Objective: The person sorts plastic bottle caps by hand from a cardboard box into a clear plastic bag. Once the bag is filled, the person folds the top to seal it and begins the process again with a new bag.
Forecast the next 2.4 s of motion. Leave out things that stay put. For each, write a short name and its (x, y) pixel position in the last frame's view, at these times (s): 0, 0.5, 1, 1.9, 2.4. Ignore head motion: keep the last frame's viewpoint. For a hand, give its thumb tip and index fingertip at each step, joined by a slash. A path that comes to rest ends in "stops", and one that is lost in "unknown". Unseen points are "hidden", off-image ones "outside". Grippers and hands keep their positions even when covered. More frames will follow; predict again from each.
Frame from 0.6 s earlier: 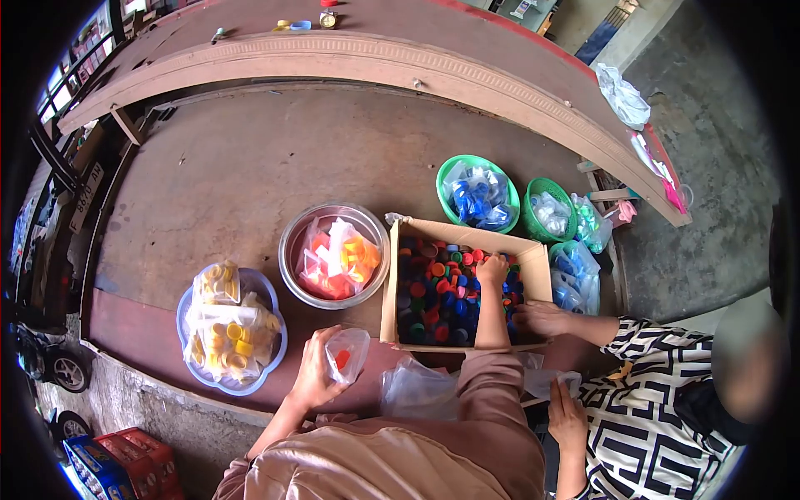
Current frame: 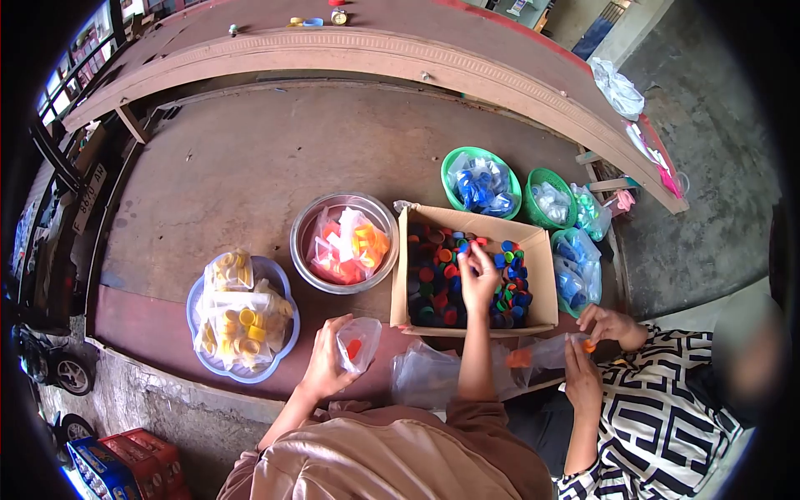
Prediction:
clear plastic bag with orange caps: (358, 345) (353, 364) (352, 367) stops
blue and orange bottle caps: (466, 249) (439, 271) (438, 271) (432, 273) (438, 270)
left hand: (367, 363)/(347, 317) (363, 381)/(341, 339) unknown
right hand: (460, 257)/(473, 244) (435, 277)/(444, 268) (431, 278)/(442, 263) (431, 272)/(432, 262) (441, 270)/(437, 262)

